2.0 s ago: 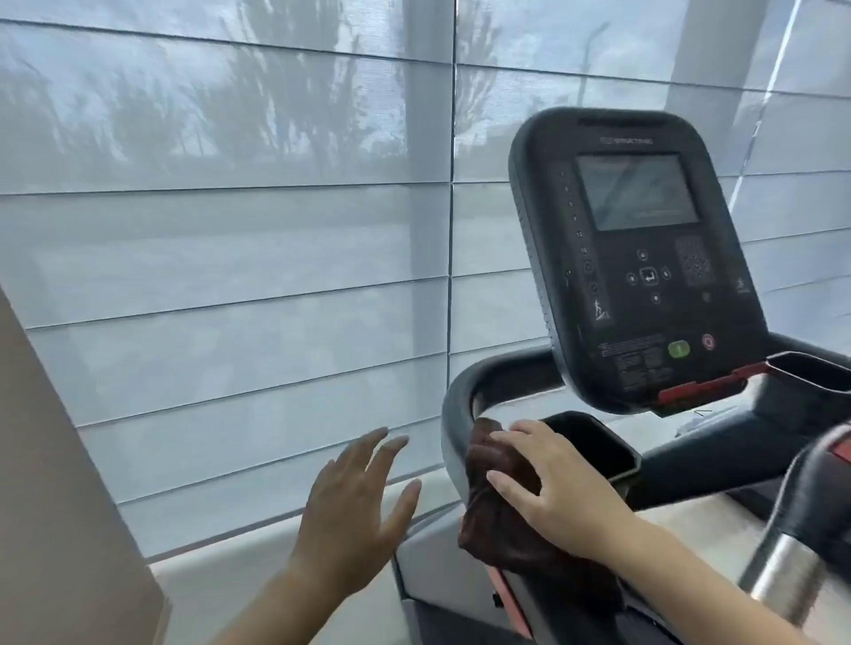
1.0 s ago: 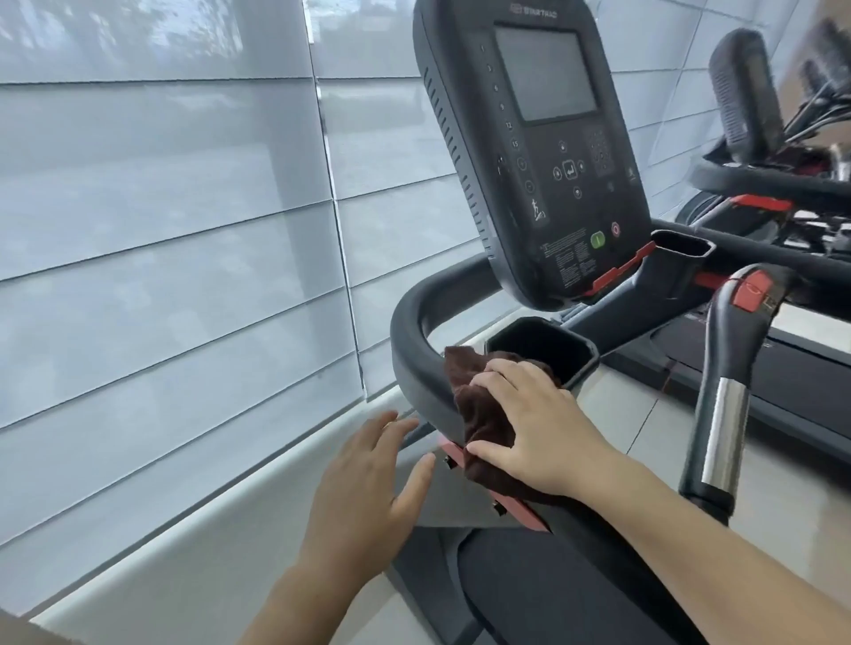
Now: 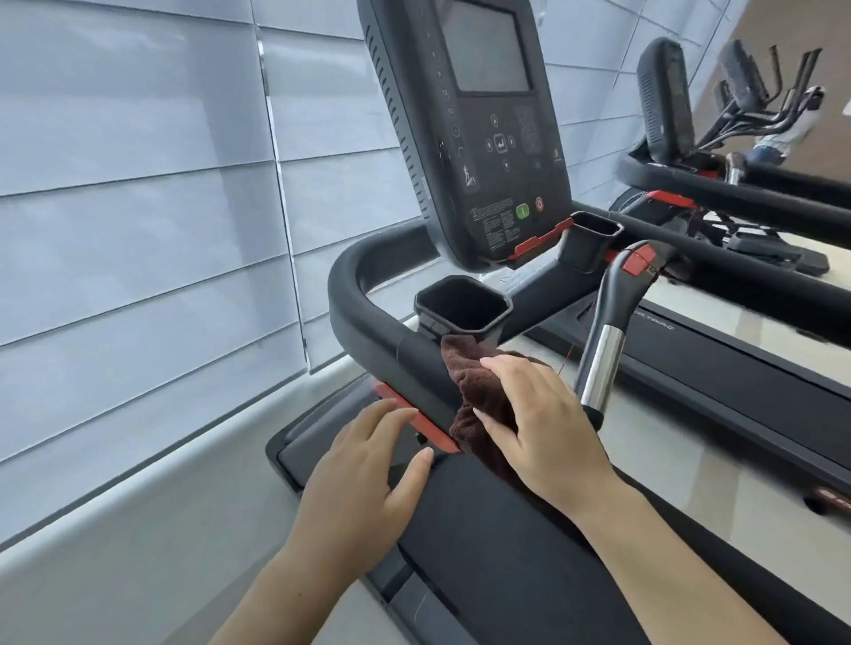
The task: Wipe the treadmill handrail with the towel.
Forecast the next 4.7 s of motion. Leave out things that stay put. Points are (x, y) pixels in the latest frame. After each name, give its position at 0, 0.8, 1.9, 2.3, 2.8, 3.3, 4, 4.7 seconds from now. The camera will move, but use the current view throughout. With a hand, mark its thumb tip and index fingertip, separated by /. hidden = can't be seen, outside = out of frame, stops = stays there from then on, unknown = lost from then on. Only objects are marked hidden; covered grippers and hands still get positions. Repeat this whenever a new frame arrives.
dark brown towel: (487, 406) outside hidden hidden outside outside outside (757, 218)
left hand: (431, 443)/(427, 401) outside unknown
right hand: (478, 410)/(482, 365) outside unknown

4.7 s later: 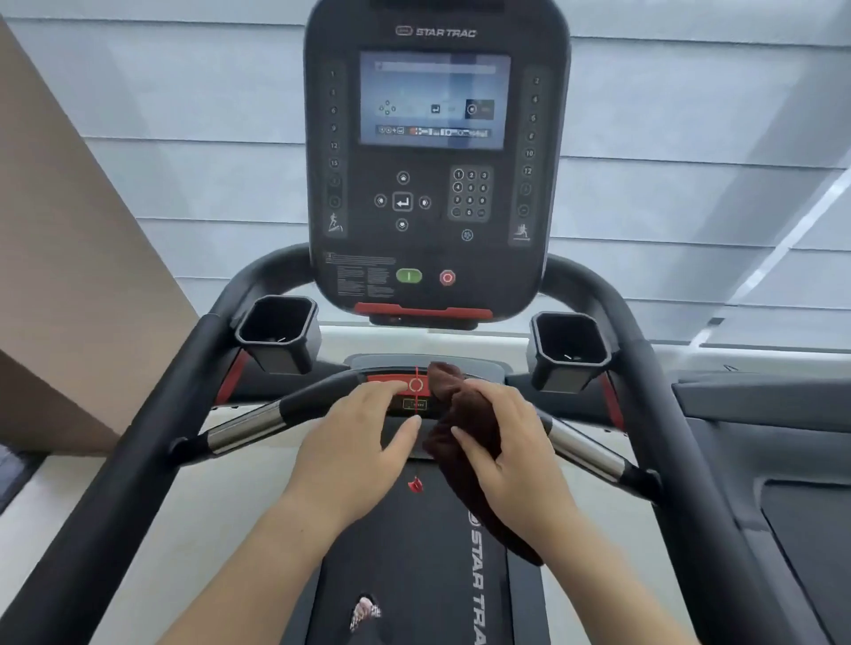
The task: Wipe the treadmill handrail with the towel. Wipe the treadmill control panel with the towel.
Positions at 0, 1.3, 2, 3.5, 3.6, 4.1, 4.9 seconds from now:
dark brown towel: (472, 432) (403, 114) (423, 60) (481, 46) (483, 21) (490, 10) (516, 57)
left hand: (418, 416)/(412, 376) (363, 118)/(363, 95) (373, 73)/(372, 26) (430, 24)/outside (430, 22)/outside (430, 27)/outside (450, 9)/outside
right hand: (458, 431)/(458, 386) (398, 120)/(406, 86) (410, 78)/(421, 42) (469, 53)/(484, 25) (470, 27)/outside (478, 6)/outside (505, 62)/(523, 36)

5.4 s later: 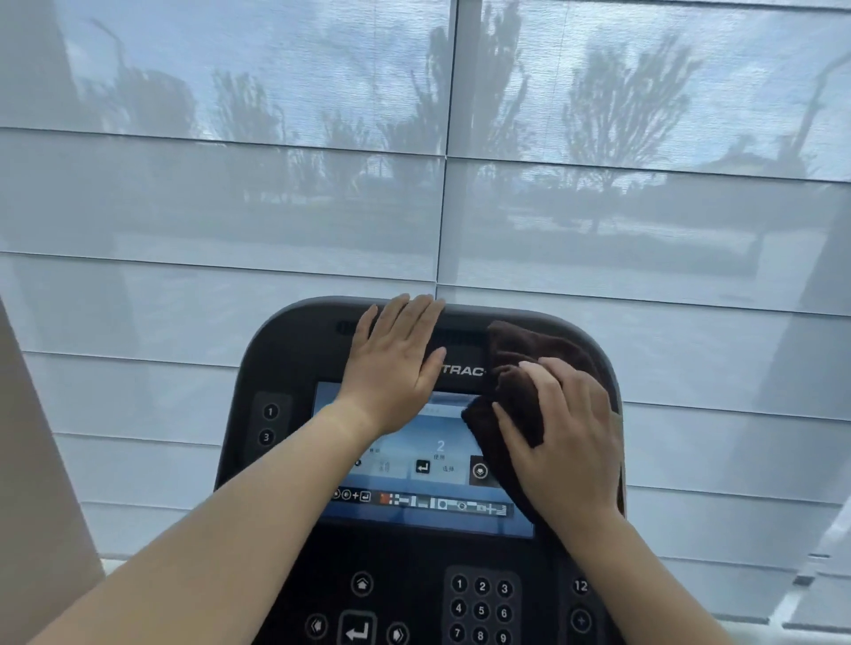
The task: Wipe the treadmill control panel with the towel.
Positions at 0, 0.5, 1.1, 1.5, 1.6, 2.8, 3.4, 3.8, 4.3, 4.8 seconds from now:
dark brown towel: (519, 399) (390, 367) (336, 362) (282, 374) (282, 390) (331, 481) (352, 579) (341, 603) (385, 635) (487, 642)
left hand: (440, 345)/(440, 297) (306, 368)/(308, 315) (258, 404)/(264, 346) (224, 488)/(222, 413) (218, 512)/(213, 434) (256, 483)/(267, 417) (261, 593)/(271, 512) (259, 622)/(269, 535) outside/(273, 554) outside/(345, 560)
right hand: (504, 401)/(528, 366) (372, 371)/(391, 334) (314, 363)/(338, 330) (264, 380)/(286, 342) (266, 398)/(285, 360) (310, 500)/(336, 458) (336, 603)/(357, 551) (324, 631)/(343, 578) outside/(382, 610) outside/(492, 623)

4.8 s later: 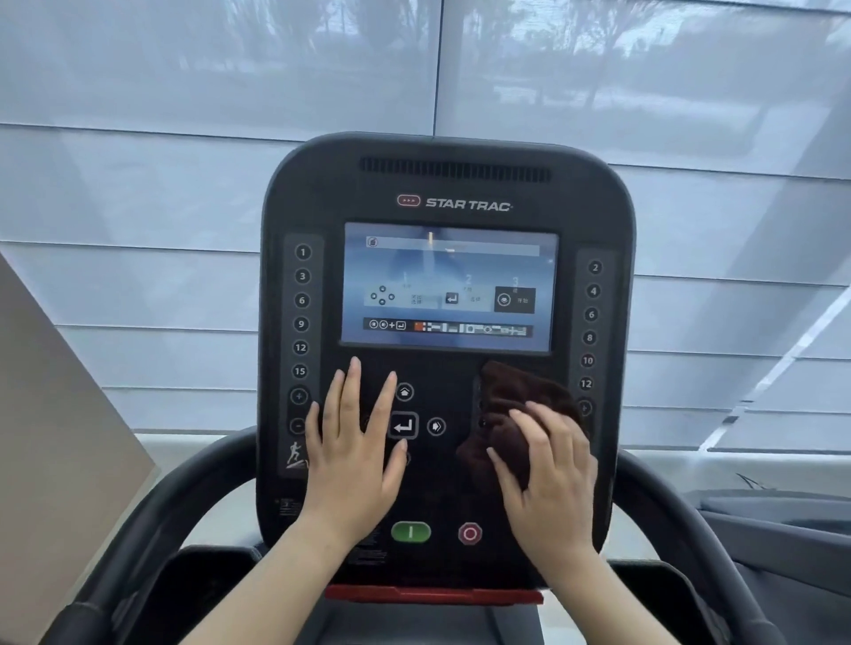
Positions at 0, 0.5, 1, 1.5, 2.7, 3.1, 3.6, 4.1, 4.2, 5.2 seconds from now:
dark brown towel: (511, 423) (500, 429) (508, 417) (568, 396) (587, 323) (541, 312) (411, 417) (352, 437) (349, 453) (277, 431)
left hand: (400, 442)/(386, 377) (400, 440)/(386, 377) (427, 444)/(420, 379) (495, 415)/(490, 351) (501, 319)/(514, 276) (440, 354)/(443, 306) (313, 457)/(294, 391) (282, 504)/(278, 423) (278, 513)/(272, 432) (226, 575)/(236, 552)
right hand: (497, 447)/(515, 410) (488, 457)/(502, 420) (496, 437)/(506, 401) (552, 409)/(571, 377) (573, 330)/(596, 303) (524, 318)/(544, 287) (401, 441)/(407, 404) (339, 459)/(349, 423) (335, 472)/(347, 436) (264, 440)/(283, 404)

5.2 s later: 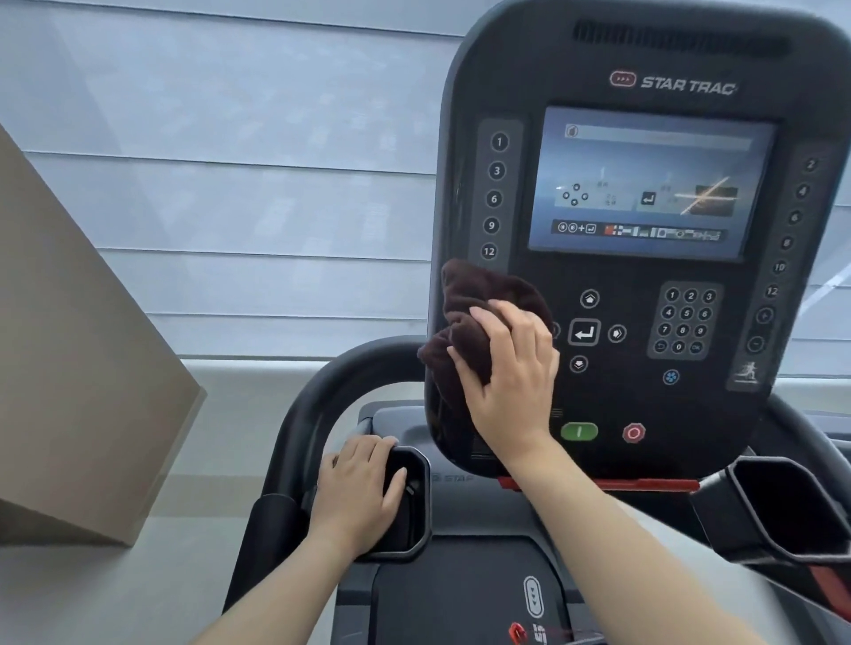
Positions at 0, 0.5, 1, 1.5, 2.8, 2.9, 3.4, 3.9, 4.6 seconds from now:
dark brown towel: (472, 336) (461, 350) (477, 359) (511, 379) (606, 412) (623, 391) (616, 415) (649, 422) (689, 417)
left hand: (401, 470)/(394, 452) (400, 470)/(393, 448) (399, 470)/(394, 448) (394, 478)/(393, 452) (515, 457)/(523, 389) (516, 458)/(527, 389) (533, 466)/(540, 397) (572, 503)/(572, 455) (566, 530)/(569, 477)
right hand: (457, 345)/(478, 309) (444, 360)/(461, 324) (462, 364)/(482, 328) (498, 391)/(514, 358) (593, 418)/(610, 386) (610, 397)/(631, 366) (603, 426)/(616, 393) (633, 436)/(647, 402) (677, 426)/(688, 393)

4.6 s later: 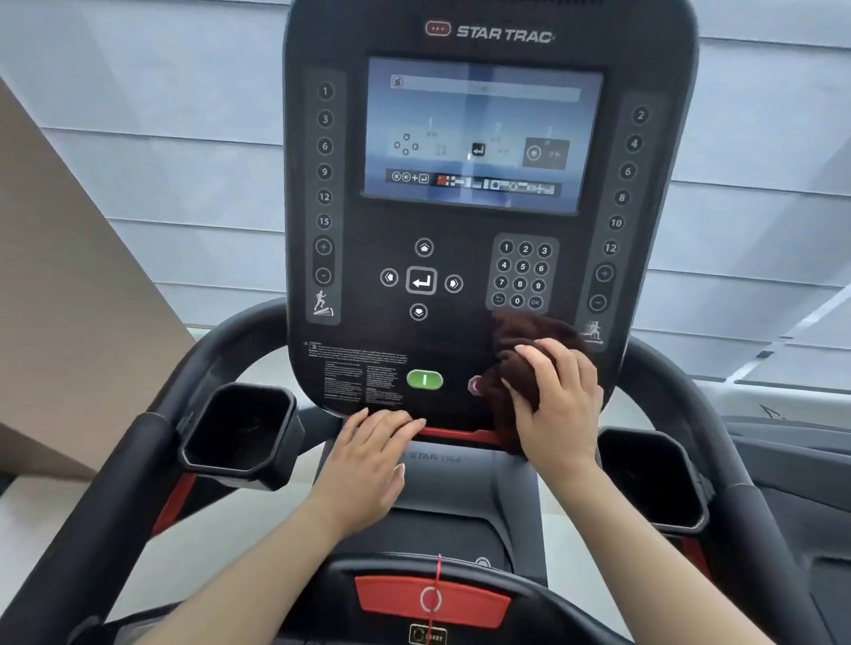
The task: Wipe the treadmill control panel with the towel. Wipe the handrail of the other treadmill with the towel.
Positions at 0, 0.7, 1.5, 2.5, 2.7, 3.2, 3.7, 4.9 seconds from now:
dark brown towel: (521, 370) (510, 372) (558, 392) (531, 362) (525, 346) (510, 370) (506, 376) outside
left hand: (399, 469)/(417, 424) (407, 462)/(418, 419) (478, 449)/(492, 412) (444, 443)/(453, 412) (445, 442)/(453, 411) (422, 434)/(424, 411) (370, 442)/(378, 409) outside
right hand: (511, 379)/(521, 346) (498, 385)/(505, 352) (552, 406)/(556, 373) (501, 384)/(527, 345) (504, 358)/(521, 323) (485, 398)/(504, 361) (485, 383)/(509, 350) outside

